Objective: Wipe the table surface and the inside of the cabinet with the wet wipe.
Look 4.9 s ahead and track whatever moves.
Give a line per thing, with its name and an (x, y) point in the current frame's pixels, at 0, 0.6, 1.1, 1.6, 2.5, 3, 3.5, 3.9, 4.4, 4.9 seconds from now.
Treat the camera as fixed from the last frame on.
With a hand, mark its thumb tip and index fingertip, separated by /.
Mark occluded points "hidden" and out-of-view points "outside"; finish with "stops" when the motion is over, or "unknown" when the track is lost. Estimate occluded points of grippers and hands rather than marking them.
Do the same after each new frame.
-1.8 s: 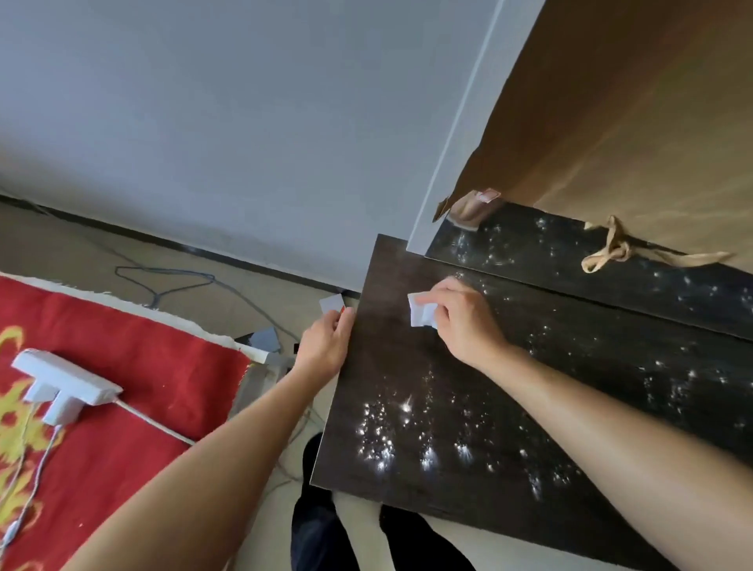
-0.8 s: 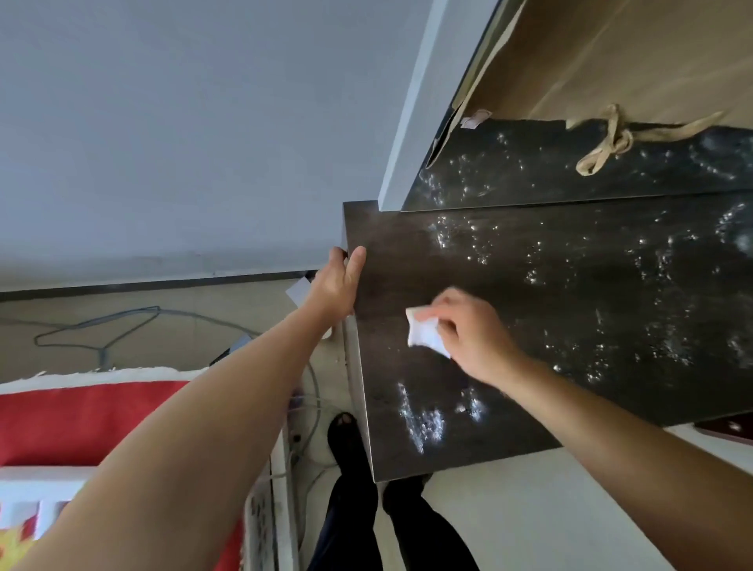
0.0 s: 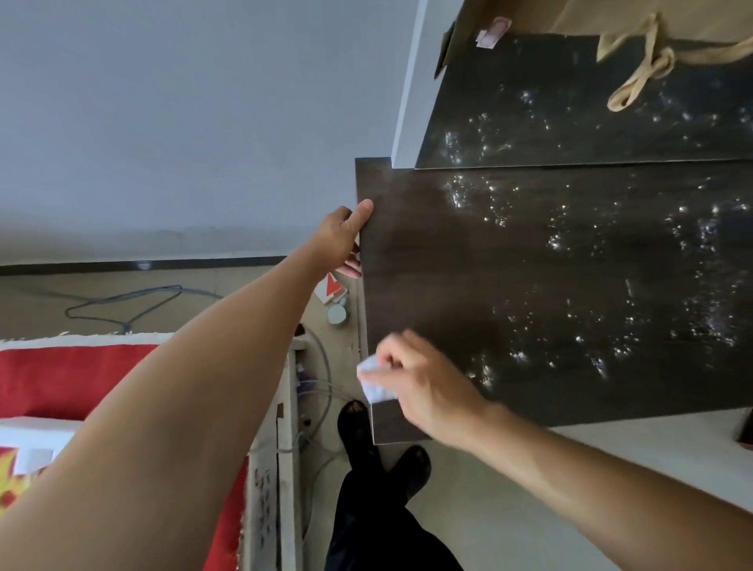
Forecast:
white wet wipe: (375, 380) (456, 499) (445, 433) (446, 313) (408, 190) (449, 185) (458, 196) (478, 276) (499, 228) (521, 302)
left hand: (370, 200)/(365, 226) (375, 268)/(375, 288) (371, 265)/(371, 280) (364, 271)/(365, 282) (367, 272)/(366, 293) (369, 271)/(366, 288) (368, 270)/(367, 289) (368, 272)/(365, 290) (369, 271)/(362, 282) (369, 269)/(364, 288)
right hand: (399, 376)/(370, 375) (481, 484)/(462, 507) (474, 425)/(446, 427) (465, 308)/(444, 304) (442, 205)/(414, 189) (467, 186)/(451, 181) (477, 187)/(454, 190) (502, 256)/(470, 260) (520, 221)/(496, 218) (538, 291)/(513, 289)

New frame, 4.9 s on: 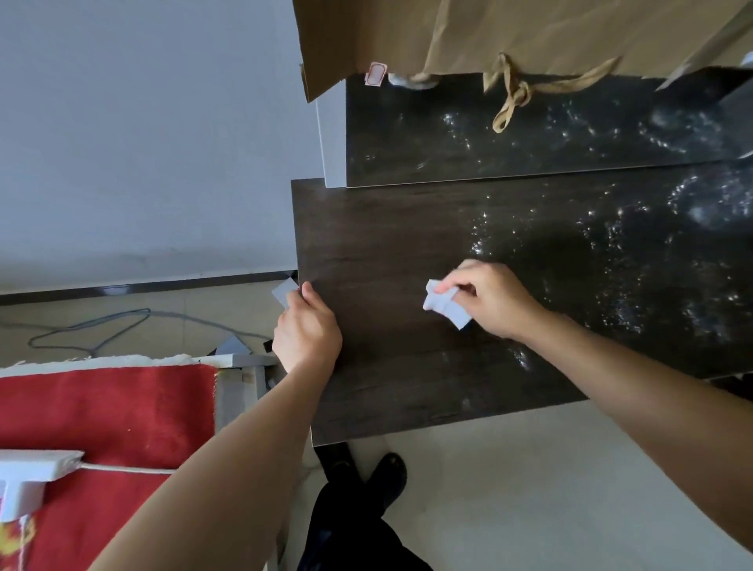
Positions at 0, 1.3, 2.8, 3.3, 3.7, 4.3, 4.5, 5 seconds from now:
white wet wipe: (446, 304) (527, 197) (454, 276) (501, 296) (518, 340) (554, 273) (547, 185) (525, 272)
left hand: (302, 282)/(304, 300) (395, 291)/(384, 260) (395, 290)/(385, 260) (392, 292)/(387, 261) (392, 291)/(386, 260) (457, 327)/(437, 302) stops
right hand: (460, 293)/(439, 293) (550, 194)/(541, 186) (469, 271)/(455, 271) (514, 293)/(501, 295) (538, 330)/(514, 336) (573, 263)/(554, 259) (568, 178)/(558, 172) (539, 264)/(524, 270)

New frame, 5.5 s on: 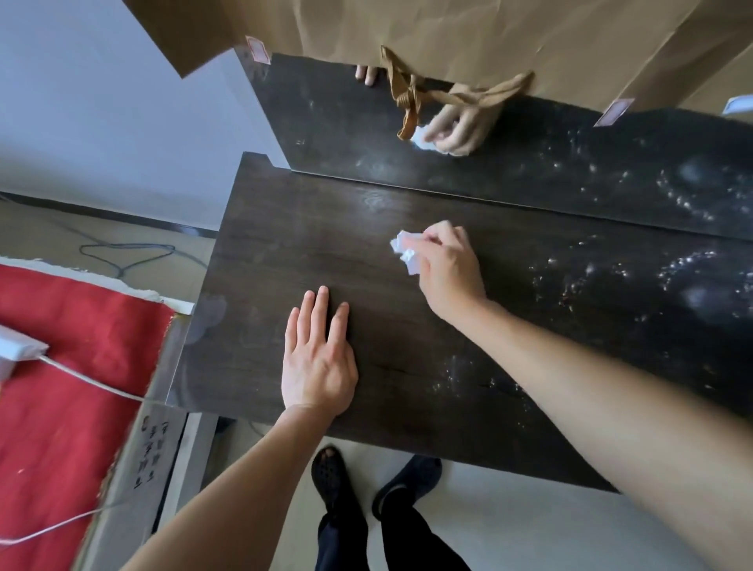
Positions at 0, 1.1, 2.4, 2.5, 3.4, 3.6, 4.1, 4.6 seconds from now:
white wet wipe: (407, 251) (426, 525) (518, 225) (497, 268) (508, 307) (501, 365) (556, 261) (544, 347)
left hand: (340, 339)/(337, 307) (337, 341)/(337, 307) (395, 379)/(384, 348) (396, 378)/(385, 347) (395, 377)/(384, 347) (393, 378)/(382, 347) (419, 383)/(398, 354) (419, 380)/(398, 352)
right hand: (428, 260)/(407, 245) (442, 517)/(410, 515) (531, 233)/(521, 217) (519, 271)/(495, 259) (525, 302)/(500, 298) (524, 369)/(496, 348) (582, 254)/(556, 247) (568, 342)/(542, 346)

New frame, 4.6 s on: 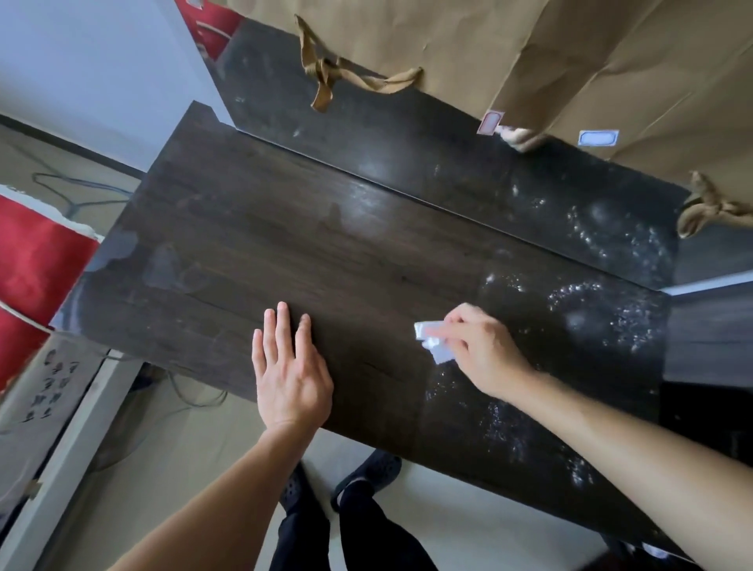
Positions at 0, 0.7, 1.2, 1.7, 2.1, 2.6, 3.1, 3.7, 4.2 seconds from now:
white wet wipe: (433, 340) (463, 320) (439, 445) (401, 515) (545, 330) (482, 358) (476, 353) (482, 479) (441, 426)
left hand: (309, 347)/(299, 320) (309, 348)/(297, 320) (308, 348)/(298, 320) (307, 350)/(300, 322) (354, 374)/(352, 345) (359, 377)/(350, 347) stops
right hand: (454, 339)/(431, 339) (480, 305)/(459, 306) (438, 417)/(417, 424) (407, 506)/(390, 504) (564, 332)/(551, 319) (502, 364)/(477, 360) (501, 357)/(474, 352) (499, 485)/(472, 463) (459, 429)/(435, 413)

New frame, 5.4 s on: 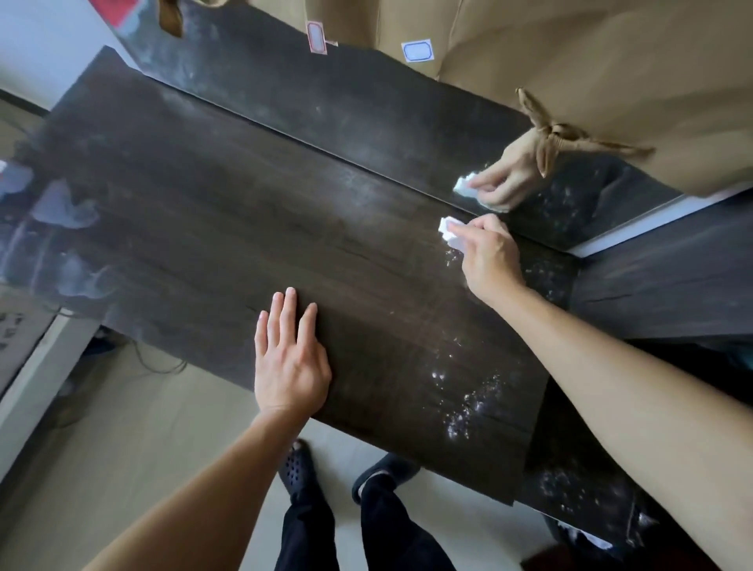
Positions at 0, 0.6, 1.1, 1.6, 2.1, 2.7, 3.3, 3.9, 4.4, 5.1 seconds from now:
white wet wipe: (452, 232) (443, 233) (399, 267) (509, 242) (438, 391) (390, 484) (416, 490) (530, 246) (492, 335) (459, 427)
left hand: (306, 338)/(303, 308) (306, 339)/(304, 307) (306, 338)/(304, 307) (304, 336)/(304, 306) (307, 338)/(303, 307) (308, 339)/(306, 309) (309, 349)/(317, 320) (355, 372)/(363, 338) stops
right hand: (469, 244)/(450, 227) (458, 255)/(438, 227) (425, 282)/(400, 266) (530, 256)/(514, 238) (456, 399)/(425, 389) (406, 474)/(383, 464) (442, 480)/(414, 473) (538, 281)/(523, 258) (507, 331)/(487, 328) (484, 439)/(455, 413)

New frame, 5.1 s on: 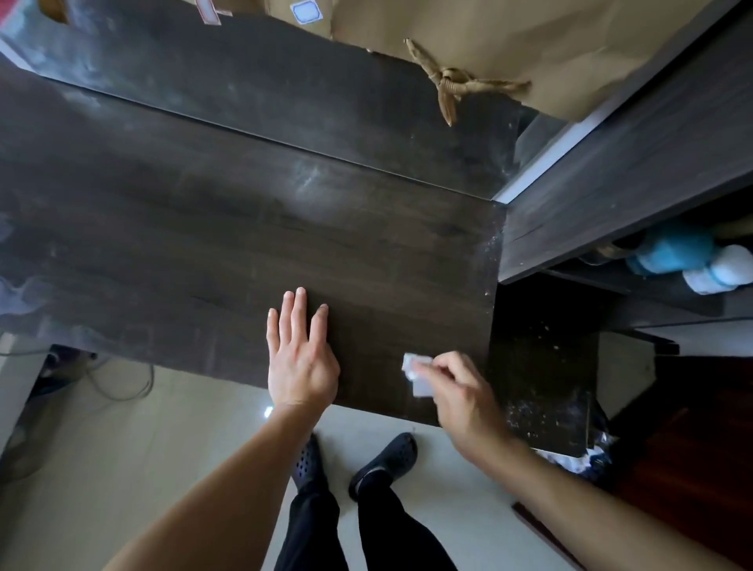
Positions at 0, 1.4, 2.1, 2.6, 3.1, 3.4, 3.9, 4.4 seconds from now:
white wet wipe: (418, 373) (490, 218) (474, 324) (449, 446) (446, 430) (528, 495) (564, 300) (485, 362)
left hand: (314, 340)/(316, 309) (315, 338)/(316, 310) (315, 338)/(316, 312) (314, 340)/(315, 309) (315, 342)/(316, 309) (318, 343)/(317, 314) (421, 367)/(411, 340) (420, 365)/(406, 337)
right hand: (441, 379)/(413, 362) (482, 262)/(487, 232) (488, 335)/(474, 334) (466, 444)/(445, 444) (463, 442)/(437, 434) (529, 492)/(520, 484) (565, 306)/(556, 302) (502, 363)/(488, 361)

